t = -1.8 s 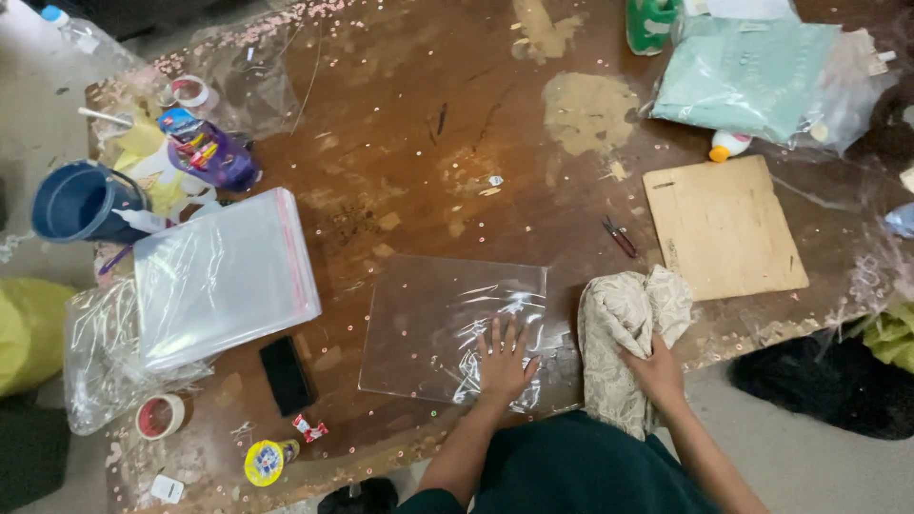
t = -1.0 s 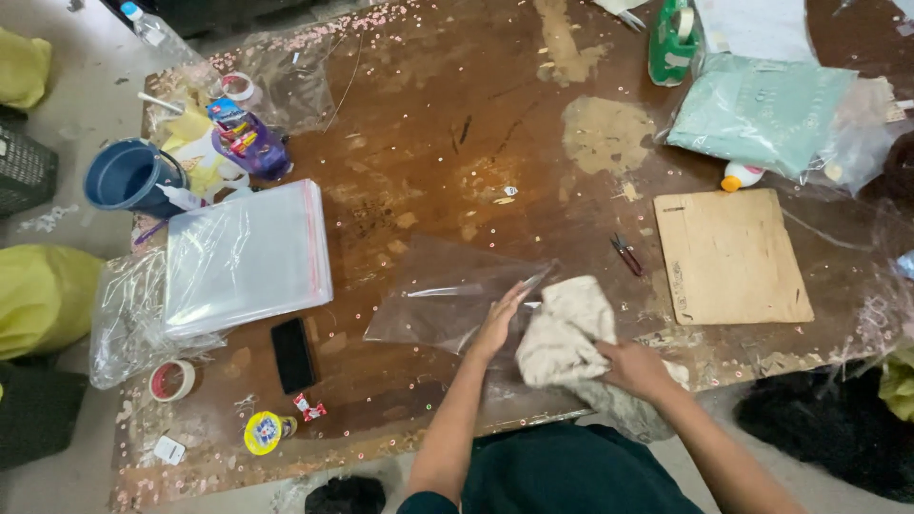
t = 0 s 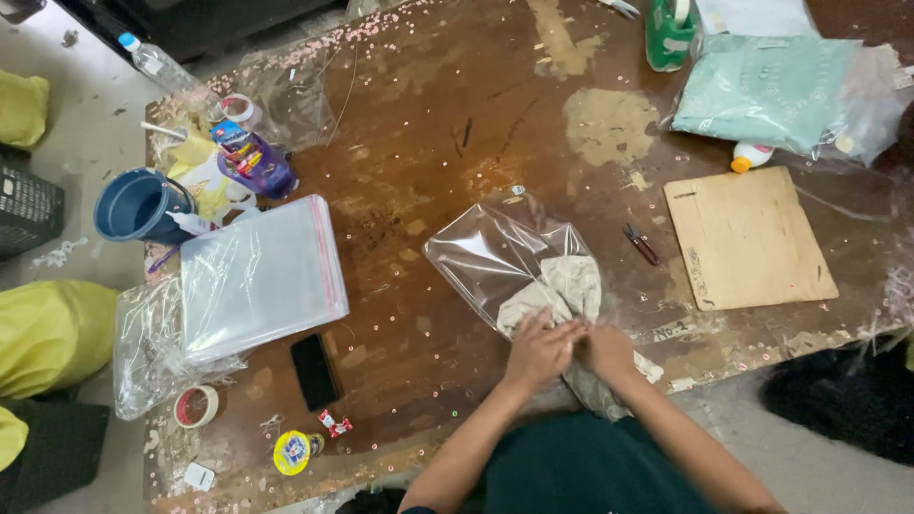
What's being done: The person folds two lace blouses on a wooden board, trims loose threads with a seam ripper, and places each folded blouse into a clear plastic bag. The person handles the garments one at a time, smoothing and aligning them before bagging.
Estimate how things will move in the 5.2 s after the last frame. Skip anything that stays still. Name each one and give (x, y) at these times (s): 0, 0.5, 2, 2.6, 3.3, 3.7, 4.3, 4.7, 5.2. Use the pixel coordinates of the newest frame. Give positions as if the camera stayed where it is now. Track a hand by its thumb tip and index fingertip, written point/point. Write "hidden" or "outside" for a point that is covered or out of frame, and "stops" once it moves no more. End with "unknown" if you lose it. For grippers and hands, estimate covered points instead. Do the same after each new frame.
beige lace blouse: (574, 321) (551, 308) (541, 294) (549, 298) (556, 300) (552, 303) (523, 269) stops
clear plastic bag: (514, 274) (506, 257) (531, 281) (537, 278) (540, 283) (540, 285) (528, 279) (521, 284) (523, 287)
left hand: (570, 345)/(579, 335) (585, 345)/(589, 336) (505, 362)/(492, 322) (559, 299)/(552, 275) (581, 394)/(596, 346) (586, 361)/(594, 340) (566, 345)/(560, 322) (518, 326)/(495, 309) (521, 328)/(494, 310)
right hand: (575, 346)/(584, 344) (565, 336)/(563, 331) (545, 315)/(562, 274) (523, 341)/(523, 315) (554, 383)/(548, 355) (560, 384)/(562, 363) (516, 358)/(505, 335) (532, 353)/(528, 320) (552, 324)/(564, 286)

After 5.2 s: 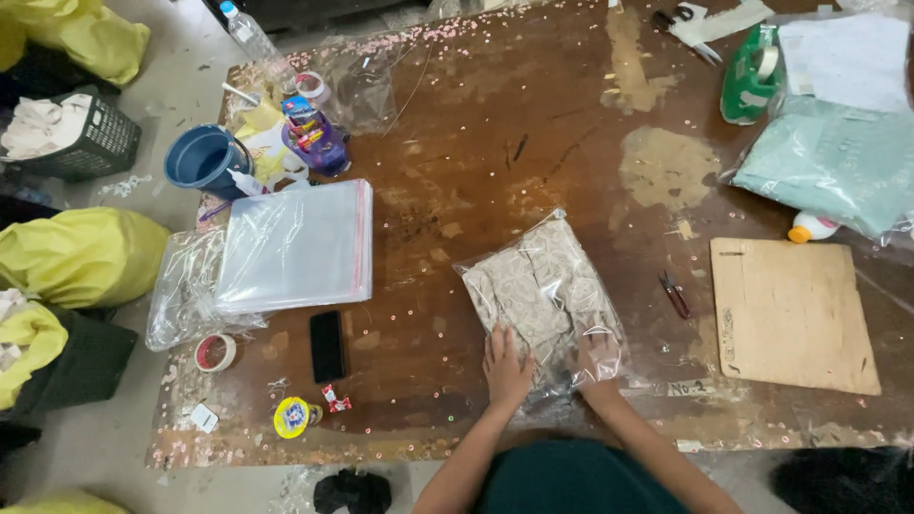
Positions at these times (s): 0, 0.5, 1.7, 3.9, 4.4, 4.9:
clear plastic bag: (543, 311) (546, 320) (537, 293) (535, 304) (536, 297) (533, 304)
left hand: (533, 351)/(509, 328) (521, 352)/(504, 350) (499, 366)/(511, 333) (457, 375)/(464, 345) (476, 391)/(478, 383) (486, 363)/(475, 359)
right hand: (564, 354)/(584, 320) (584, 361)/(611, 327) (582, 349)/(614, 328) (721, 397)/(732, 374) (604, 386)/(602, 385) (610, 358)/(618, 353)

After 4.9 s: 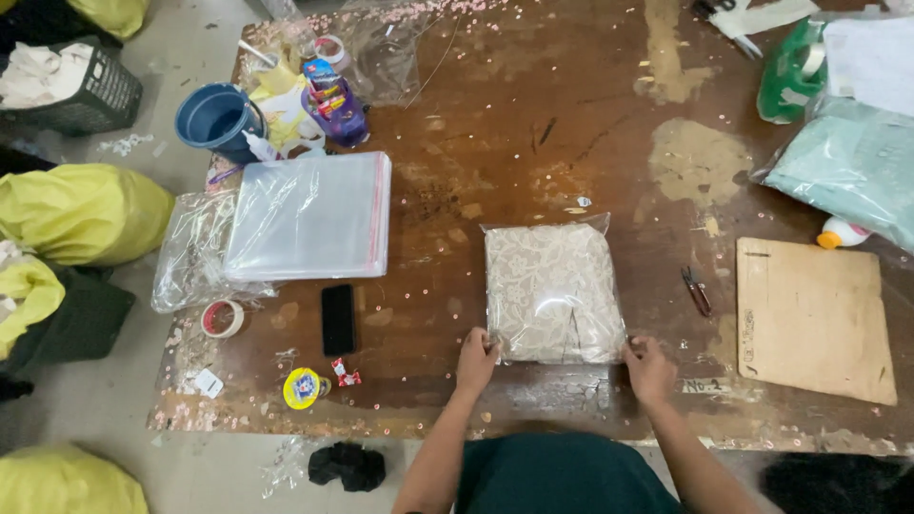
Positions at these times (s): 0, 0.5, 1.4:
beige lace blouse: (553, 293) (563, 294) (559, 322)
clear plastic bag: (553, 291) (563, 293) (559, 322)
left hand: (501, 347)/(490, 342) (532, 348)/(522, 343) (564, 378)/(575, 356)
right hand: (626, 351)/(635, 347) (644, 337)/(648, 334) (562, 417)/(558, 413)

